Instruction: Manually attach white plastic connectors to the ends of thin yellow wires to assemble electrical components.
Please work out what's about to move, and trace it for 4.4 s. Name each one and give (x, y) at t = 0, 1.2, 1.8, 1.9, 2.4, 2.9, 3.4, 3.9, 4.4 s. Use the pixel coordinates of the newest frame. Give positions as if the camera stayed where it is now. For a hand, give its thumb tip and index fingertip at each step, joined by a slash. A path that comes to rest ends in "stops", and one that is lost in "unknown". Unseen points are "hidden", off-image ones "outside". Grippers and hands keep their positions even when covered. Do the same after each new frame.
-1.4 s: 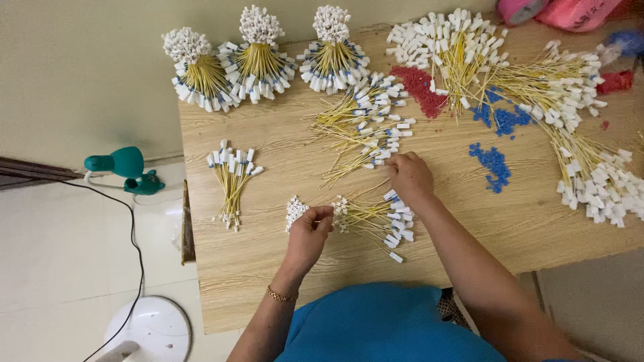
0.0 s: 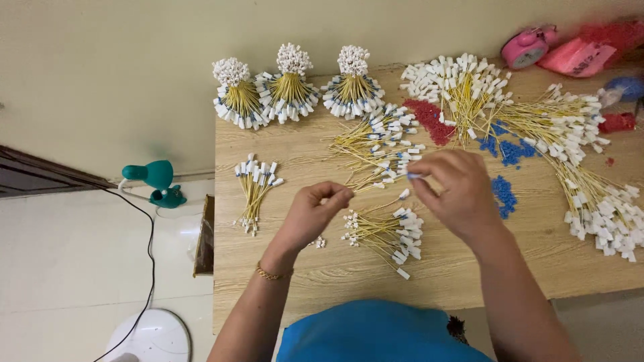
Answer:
yellow wire with white plug: (382, 181) (378, 193) (378, 193) (378, 193) (377, 191) (366, 198) (360, 222) (370, 209) (367, 201)
left hand: (348, 194)/(352, 197) (344, 193)/(349, 196) (344, 193)/(347, 193) (344, 193)/(348, 191) (342, 192)/(346, 193) (336, 196)/(340, 200) (305, 213)/(303, 208) (312, 197)/(306, 200) (332, 201)/(332, 195)
right hand: (410, 183)/(412, 173) (362, 196)/(361, 193) (360, 195)/(360, 194) (360, 194)/(359, 195) (358, 191)/(362, 190) (348, 198)/(349, 196) (348, 224)/(351, 225) (357, 208)/(360, 213) (353, 202)/(355, 206)

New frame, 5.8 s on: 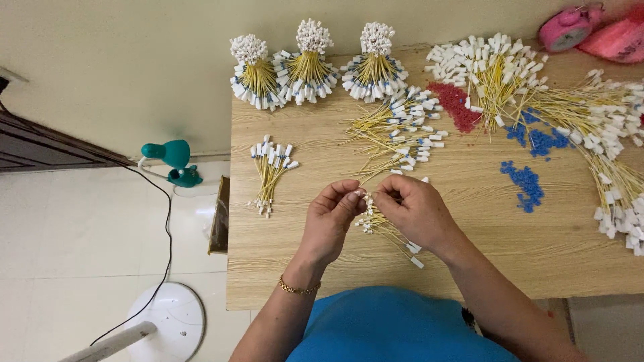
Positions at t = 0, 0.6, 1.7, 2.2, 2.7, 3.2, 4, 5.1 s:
yellow wire with white plug: (390, 196) (392, 199) (389, 207) (389, 211) hidden hidden hidden hidden
yellow wire with white plug: hidden hidden hidden (377, 171) (379, 170) (412, 186) (426, 203) (390, 222)
small white connector: (360, 192) (364, 196) (368, 207) hidden hidden hidden hidden hidden
left hand: (353, 195)/(356, 186) (356, 197)/(361, 189) (363, 205)/(366, 201) (360, 211)/(361, 203) (383, 181)/(377, 163) (372, 196)/(374, 201) (383, 209)/(387, 203) (307, 209)/(306, 207)
right hand: (375, 196)/(380, 202) (376, 202)/(382, 201) (373, 201)/(376, 201) (401, 168)/(407, 160) (397, 183)/(402, 172) (450, 191)/(455, 172) (412, 209)/(410, 209) (380, 226)/(382, 226)

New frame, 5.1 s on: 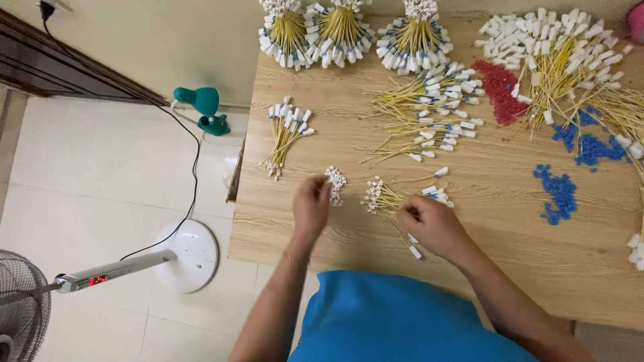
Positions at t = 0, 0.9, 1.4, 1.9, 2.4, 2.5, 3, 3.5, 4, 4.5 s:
yellow wire with white plug: (413, 214) (441, 183) (445, 202) (442, 210) (442, 210) (441, 210) (437, 206) (407, 217) (409, 215) hidden
yellow wire with white plug: hidden hidden hidden hidden hidden hidden hidden hidden (429, 133) (448, 154)
left hand: (328, 183)/(328, 180) (351, 172)/(351, 172) (399, 205)/(403, 194) (396, 210)/(400, 199) (399, 211)/(403, 200) (398, 210)/(403, 200) (404, 207)/(407, 199) (385, 221)/(385, 214) (383, 216)/(383, 206) (438, 190)/(432, 156)
right hand: (400, 216)/(403, 216) (423, 183)/(423, 190) (432, 206)/(433, 207) (427, 217)/(433, 216) (427, 216)/(432, 214) (426, 215)/(433, 214) (425, 208)/(426, 210) (445, 162)/(444, 166) (461, 140)/(462, 130) (477, 164)/(490, 137)

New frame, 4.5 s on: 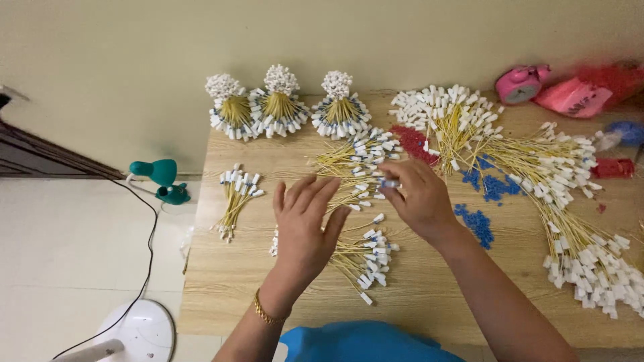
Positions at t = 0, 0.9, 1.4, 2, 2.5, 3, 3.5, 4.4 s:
yellow wire with white plug: (357, 182) (362, 219) (361, 223) (362, 224) (354, 242) (368, 242) (365, 230) (361, 228)
left hand: (345, 208)/(335, 182) (323, 230)/(328, 231) (332, 232)/(336, 226) (328, 230)/(331, 224) (330, 245)/(333, 247) (278, 222)/(278, 217) (285, 223)/(284, 223) (323, 231)/(327, 224)
right hand: (381, 188)/(384, 166) (388, 220)/(384, 191) (344, 228)/(345, 221) (343, 227)/(343, 228) (341, 243)/(345, 243) (357, 245)/(361, 246) (351, 231)/(355, 235) (344, 232)/(349, 235)

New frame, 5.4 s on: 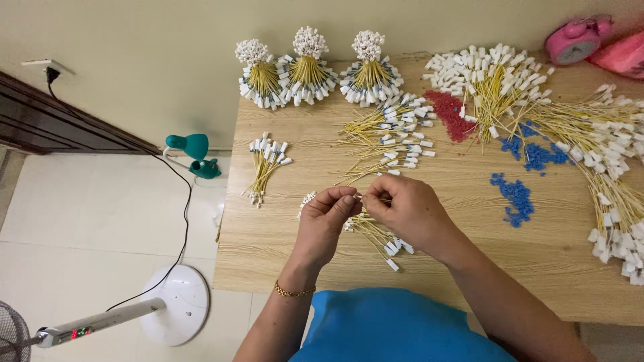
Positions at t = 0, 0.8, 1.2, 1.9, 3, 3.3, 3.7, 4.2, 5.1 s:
yellow wire with white plug: (384, 199) (386, 195) (386, 195) (386, 197) (384, 201) (384, 211) (373, 222) hidden hidden
yellow wire with white plug: hidden hidden hidden hidden hidden hidden (360, 152) (361, 148) (388, 201)
left hand: (349, 200)/(354, 193) (345, 197)/(350, 190) (346, 197)/(352, 191) (348, 199)/(353, 193) (353, 202)/(358, 196) (360, 212)/(364, 209) (350, 224)/(351, 220) (344, 187)/(341, 173) (357, 202)/(362, 203)
right hand: (366, 203)/(373, 201) (367, 198)/(372, 201) (367, 197)/(372, 200) (368, 200)/(374, 202) (366, 200)/(369, 204) (370, 208)/(376, 210) (383, 151)/(387, 152) (382, 150)/(387, 145) (381, 202)/(380, 187)

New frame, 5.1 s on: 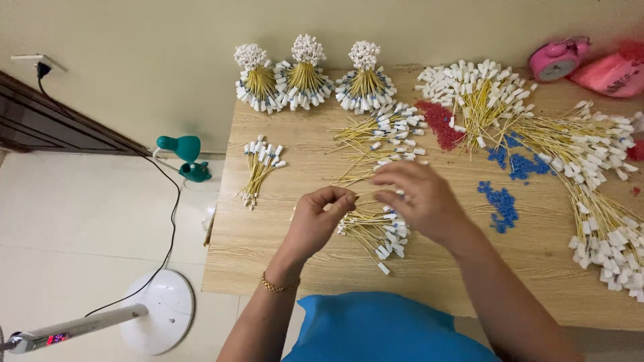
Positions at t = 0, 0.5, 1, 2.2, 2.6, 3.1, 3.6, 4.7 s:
left hand: (351, 198)/(355, 201) (347, 199)/(351, 196) (347, 198)/(349, 196) (308, 206)/(304, 208) (301, 196)/(296, 197) (341, 203)/(346, 196) (344, 210)/(347, 202) (349, 209)/(352, 201)
right hand: (374, 198)/(374, 184) (362, 198)/(362, 198) (362, 200)/(361, 201) (367, 210)/(370, 215) (370, 205)/(372, 210) (367, 207)/(371, 211) (366, 208)/(369, 212) (367, 204)/(376, 202)

